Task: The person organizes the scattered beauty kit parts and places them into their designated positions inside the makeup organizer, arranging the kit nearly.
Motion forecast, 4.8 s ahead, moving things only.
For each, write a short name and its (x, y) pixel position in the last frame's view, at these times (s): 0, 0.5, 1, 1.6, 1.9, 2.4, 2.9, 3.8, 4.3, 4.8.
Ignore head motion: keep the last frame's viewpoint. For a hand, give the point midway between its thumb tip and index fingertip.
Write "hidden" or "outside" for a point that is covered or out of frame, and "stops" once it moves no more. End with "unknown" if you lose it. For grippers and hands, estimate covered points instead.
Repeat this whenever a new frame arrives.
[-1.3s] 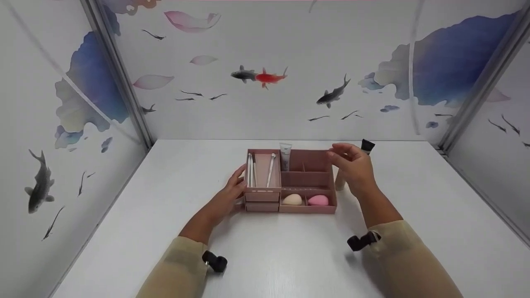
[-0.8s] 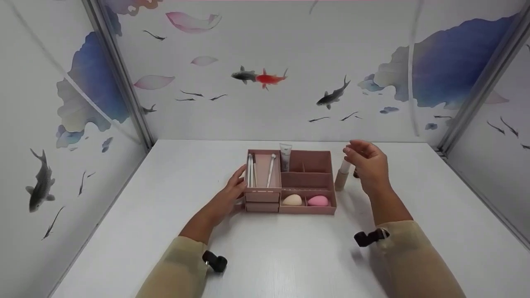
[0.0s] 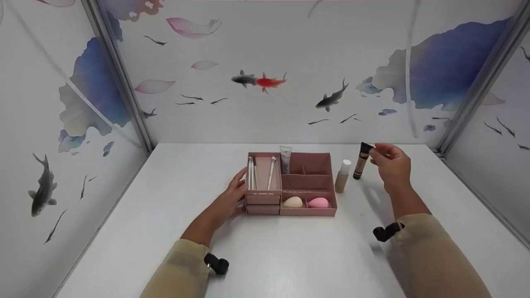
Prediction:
beige and black makeup tube: (362, 161) (362, 161) (362, 162) (366, 168) (365, 170) (357, 169) (337, 169) (305, 154) (299, 164) (300, 163)
right hand: (374, 148) (374, 148) (372, 150) (379, 155) (377, 156) (369, 152) (348, 152) (316, 141) (307, 156) (308, 155)

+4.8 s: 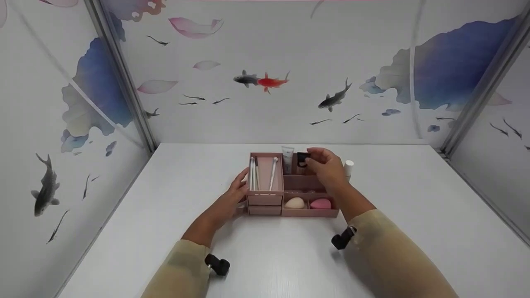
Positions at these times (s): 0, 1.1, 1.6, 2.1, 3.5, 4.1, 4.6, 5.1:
beige foundation bottle with white cap: (349, 170) (349, 170) (349, 170) (345, 178) (349, 167) (344, 166) (335, 168) (329, 159)
right hand: (310, 156) (349, 153) (360, 154) (351, 161) (352, 156) (347, 153) (338, 153) (333, 145)

